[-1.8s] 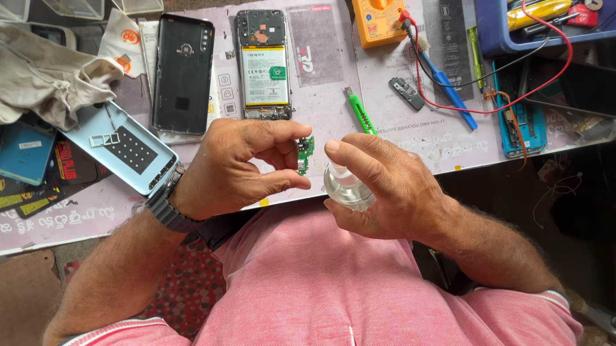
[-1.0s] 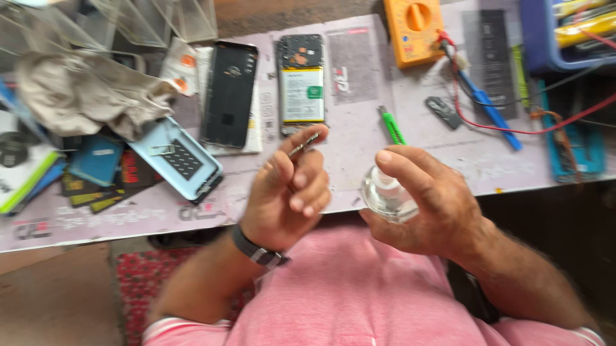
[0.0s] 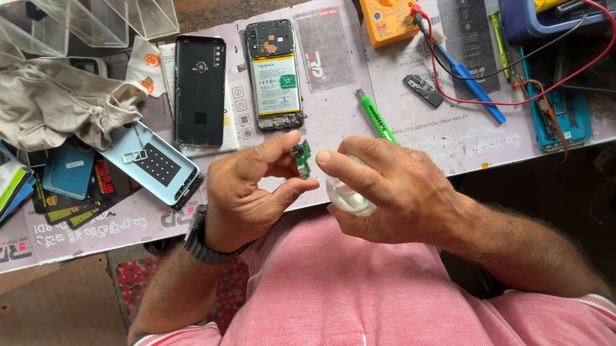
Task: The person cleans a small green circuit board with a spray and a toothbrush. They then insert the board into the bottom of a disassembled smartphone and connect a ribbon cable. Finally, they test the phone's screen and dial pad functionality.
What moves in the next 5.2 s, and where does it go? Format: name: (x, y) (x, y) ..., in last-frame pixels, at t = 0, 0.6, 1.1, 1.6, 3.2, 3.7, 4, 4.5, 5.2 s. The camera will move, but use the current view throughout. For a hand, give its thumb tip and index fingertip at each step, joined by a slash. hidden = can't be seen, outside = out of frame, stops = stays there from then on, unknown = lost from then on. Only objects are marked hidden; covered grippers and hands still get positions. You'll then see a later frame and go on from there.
small green circuit board: (302, 159) (302, 155) (304, 156) (305, 156) (320, 125) (306, 126) (303, 127) (306, 138) (301, 141)
clear spray bottle: (348, 191) (345, 188) (347, 185) (349, 185) (428, 8) stops
blue toothbrush: (469, 81) (469, 81) (469, 81) (469, 81) (469, 81) (437, 78) (463, 31) (339, 124) (335, 127)
left hand: (314, 185)/(294, 134) (314, 178)/(297, 131) (316, 178)/(299, 132) (317, 177)/(299, 133) (325, 146)/(323, 108) (312, 146)/(307, 108) (308, 149)/(306, 113) (307, 161)/(311, 122) (302, 162)/(309, 127)

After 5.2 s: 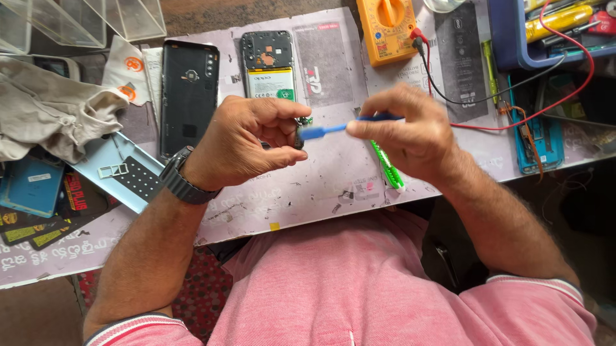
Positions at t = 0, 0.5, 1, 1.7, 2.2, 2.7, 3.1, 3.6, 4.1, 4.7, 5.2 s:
small green circuit board: (301, 132) (294, 120) (278, 105) (285, 108) (285, 106) (284, 105) (278, 107) (280, 108) (280, 112) (282, 114) (285, 115)
blue toothbrush: (350, 125) (324, 116) (318, 91) (317, 96) (312, 94) (310, 91) (317, 91) (320, 91) (321, 95) (328, 89) (333, 83)
left hand: (301, 156)/(311, 116) (291, 139)/(296, 99) (280, 127)/(286, 86) (287, 129)/(290, 89) (286, 130)/(288, 86) (284, 128)/(286, 88) (282, 130)/(284, 87) (282, 135)/(287, 91) (282, 135)/(287, 92) (284, 139)/(290, 96) (287, 139)/(292, 95)
right hand: (358, 132)/(347, 131) (341, 111)/(325, 116) (336, 95)/(311, 98) (331, 95)/(316, 101) (333, 95)/(307, 98) (333, 100)/(305, 101) (333, 97)/(312, 98) (335, 99)/(318, 101) (336, 98)/(317, 101) (342, 98)/(320, 101) (345, 91)/(326, 93)

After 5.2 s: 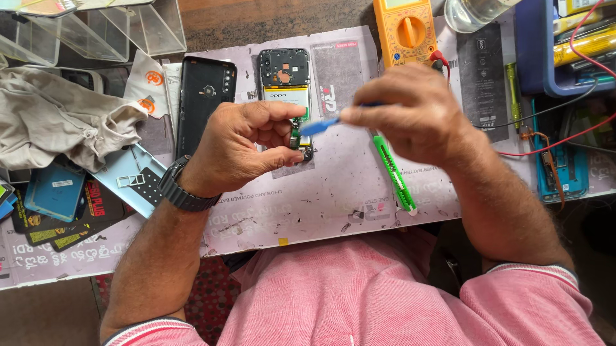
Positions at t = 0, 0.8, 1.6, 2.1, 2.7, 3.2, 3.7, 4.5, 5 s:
small green circuit board: (295, 134) (296, 137) (295, 132) (293, 132) (294, 132) (294, 131) (296, 129) (300, 124) (313, 124)
blue toothbrush: (346, 115) (347, 114) (341, 121) (342, 117) (342, 122) (343, 118) (344, 119) (401, 52) (422, 129)
left hand: (296, 158)/(304, 115) (298, 160)/(303, 119) (297, 159)/(303, 113) (297, 156)/(301, 115) (293, 154)/(301, 114) (294, 157)/(301, 114) (296, 156)/(302, 111) (299, 148)/(303, 105) (315, 149)/(320, 108)
right hand: (358, 114)/(338, 117) (358, 119)/(337, 118) (356, 113)/(334, 116) (352, 120)/(334, 120) (353, 127)/(334, 126) (357, 123)/(335, 124) (356, 120)/(337, 122) (408, 80)/(406, 63) (406, 147)/(412, 135)

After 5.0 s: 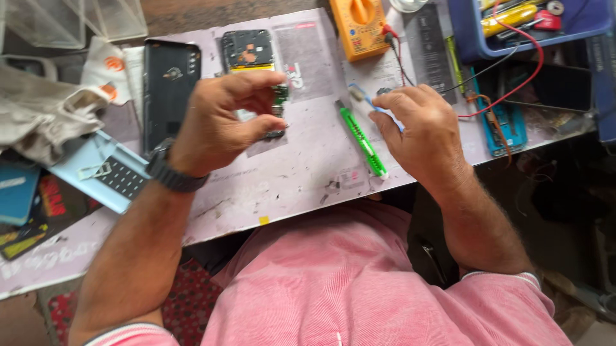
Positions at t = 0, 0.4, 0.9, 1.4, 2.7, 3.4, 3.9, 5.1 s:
small green circuit board: (280, 99) (302, 119) (316, 100) (306, 84) (290, 94) (285, 119) (287, 127) (285, 131)
blue toothbrush: (381, 110) (406, 133) stops
opened smartphone with exposed battery: (250, 75) (250, 75) (250, 75) (245, 79) (248, 77) (237, 61) (240, 65) (237, 71)
left hand: (285, 125)/(285, 83) (306, 153)/(304, 103) (261, 92)/(231, 63) (274, 93)/(215, 66) (246, 85)/(229, 37) (255, 98)/(252, 74) (259, 108)/(259, 83) (254, 115)/(257, 87)
right hand: (368, 119)/(372, 106) (317, 125)/(314, 109) (321, 106)/(315, 84) (306, 93)/(304, 88) (298, 97)/(297, 96) (300, 125)/(296, 107) (297, 134)/(297, 117) (296, 141)/(295, 121)

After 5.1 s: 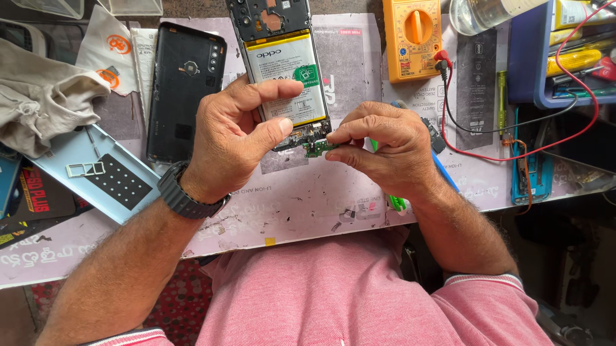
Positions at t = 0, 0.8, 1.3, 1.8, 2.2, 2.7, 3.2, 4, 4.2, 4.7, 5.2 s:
small green circuit board: (319, 147) (335, 120) (333, 130) (347, 116) (342, 119) (346, 136) (325, 127) (317, 126) (315, 125) (331, 130) (334, 111)
opened smartphone with exposed battery: (281, 71) (275, 63) (272, 61) (270, 62) (270, 60) (260, 64) (262, 66) (265, 71) (265, 70) (266, 70) (274, 78)
left hand: (286, 124)/(296, 91) (288, 119)/(293, 90) (281, 112)/(288, 79) (279, 116)/(289, 85) (281, 118)/(287, 85) (281, 118)/(284, 87) (292, 123)/(288, 86) (290, 127)/(292, 91) (289, 127)/(291, 91) (286, 129)/(290, 94) (281, 134)/(289, 99)
right hand: (328, 159)/(334, 139) (351, 130)/(345, 102) (351, 133)/(341, 109) (359, 131)/(346, 100) (351, 133)/(341, 101) (350, 142)/(357, 128) (343, 133)/(348, 117) (333, 133)/(336, 120) (331, 129)/(333, 122) (344, 134)/(346, 123) (356, 114)/(352, 113)

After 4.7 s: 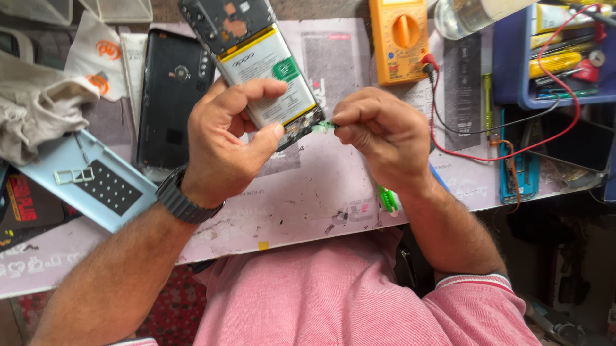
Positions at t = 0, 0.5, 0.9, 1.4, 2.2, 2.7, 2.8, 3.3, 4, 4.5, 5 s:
small green circuit board: (324, 127) (327, 108) (316, 126) (305, 140) (302, 139) stops
opened smartphone with exposed battery: (256, 67) (264, 75) (265, 91) (272, 87) (274, 95) (273, 94) (272, 94) (271, 95) (269, 95) (270, 97) (273, 102)
left hand: (279, 127)/(281, 91) (273, 133)/(281, 97) (278, 140)/(282, 116) (294, 147)/(293, 118) (290, 143)/(290, 123) (289, 142)/(290, 123) (289, 142)/(289, 124) (289, 142)/(288, 124) (288, 142)/(286, 124) (292, 145)/(290, 126) (295, 149)/(293, 129)
right hand: (337, 131)/(339, 119) (350, 110)/(345, 109) (338, 124)/(336, 126) (325, 135)/(321, 138) (319, 136)/(315, 138) (316, 139)/(309, 136) (315, 140)/(308, 138) (315, 139)/(308, 140) (315, 141)/(309, 137) (315, 142)/(308, 135) (311, 143)/(301, 140)

